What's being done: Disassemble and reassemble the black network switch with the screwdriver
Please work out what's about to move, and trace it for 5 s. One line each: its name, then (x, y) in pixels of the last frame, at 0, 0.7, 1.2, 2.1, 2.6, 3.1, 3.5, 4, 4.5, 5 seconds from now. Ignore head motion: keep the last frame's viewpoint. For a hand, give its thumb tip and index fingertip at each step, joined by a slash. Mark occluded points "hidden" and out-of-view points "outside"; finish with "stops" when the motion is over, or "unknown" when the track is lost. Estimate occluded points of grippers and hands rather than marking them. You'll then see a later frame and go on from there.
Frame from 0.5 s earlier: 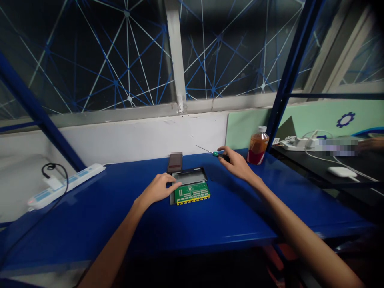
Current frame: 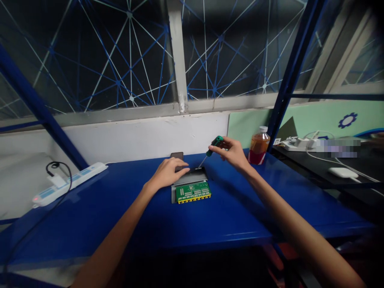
green and black screwdriver: (211, 151) (204, 160) (204, 161) (204, 162) (205, 164) (205, 163) (200, 162) (203, 162) stops
left hand: (189, 170)/(191, 168) (203, 178)/(208, 178) stops
right hand: (210, 147)/(216, 149) (200, 159)/(206, 159) (199, 160)/(205, 161) (198, 168)/(197, 163) (197, 170)/(197, 167) (198, 168)/(199, 163) (199, 168)/(198, 157) (198, 166)/(198, 157) (197, 164)/(199, 160) (197, 165)/(198, 162)

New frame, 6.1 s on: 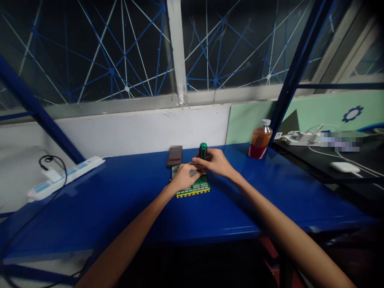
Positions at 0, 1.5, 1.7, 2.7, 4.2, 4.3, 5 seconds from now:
green and black screwdriver: (203, 157) (202, 156) (203, 157) (205, 154) (231, 138) (227, 138) (193, 163)
left hand: (203, 172)/(207, 170) (200, 174)/(205, 173) (202, 174)/(204, 173) (201, 174)/(205, 173) (218, 172)/(222, 171) (211, 171)/(215, 169) (189, 183)/(194, 181)
right hand: (195, 159)/(198, 161) (195, 161)/(197, 162) (195, 161)/(198, 161) (197, 156)/(198, 152) (224, 135)/(226, 138) (220, 138)/(221, 142) (185, 168)/(193, 170)

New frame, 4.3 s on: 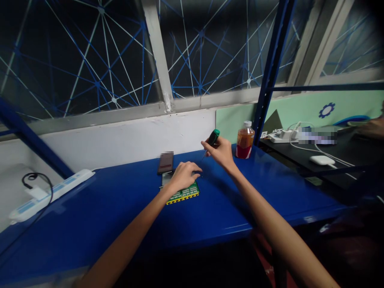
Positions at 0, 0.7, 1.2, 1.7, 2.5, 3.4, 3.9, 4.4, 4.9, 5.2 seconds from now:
green and black screwdriver: (211, 142) (179, 170) (179, 170) (175, 172) (177, 170) (175, 172) (174, 171) (175, 170) (178, 170) (179, 171)
left hand: (199, 175)/(203, 173) (177, 190)/(182, 187) (178, 191)/(183, 188) (180, 192)/(181, 190) (182, 191)/(183, 192) (182, 193)/(182, 192) (182, 193)/(181, 192) (182, 188)/(184, 190) stops
right hand: (203, 143)/(206, 146) (171, 175)/(180, 176) (170, 176)/(181, 177) (169, 179)/(177, 174) (166, 169)/(178, 165) (167, 171)/(169, 165) (171, 169)/(169, 165) (172, 167)/(168, 162) (170, 174)/(171, 163) (170, 177)/(171, 166)

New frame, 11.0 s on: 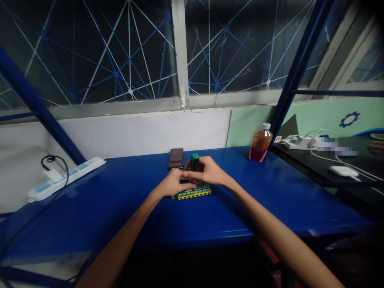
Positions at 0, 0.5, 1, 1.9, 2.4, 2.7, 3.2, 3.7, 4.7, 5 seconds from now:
green and black screwdriver: (195, 167) (194, 167) (194, 165) (225, 141) (231, 142) (221, 144) (182, 157) (181, 160) stops
left hand: (196, 186)/(197, 183) (196, 188)/(194, 186) (195, 187)/(197, 187) (205, 179)/(208, 180) (219, 176)/(220, 178) (192, 171)/(195, 173) (180, 178)/(182, 177) (180, 180)/(182, 181) stops
right hand: (186, 175)/(186, 171) (185, 176)/(186, 174) (186, 172)/(190, 174) (217, 139)/(224, 147) (225, 141)/(232, 147) (212, 142)/(222, 153) (172, 158)/(182, 167) (172, 163)/(185, 168) (172, 167)/(182, 167) (173, 168)/(182, 167)

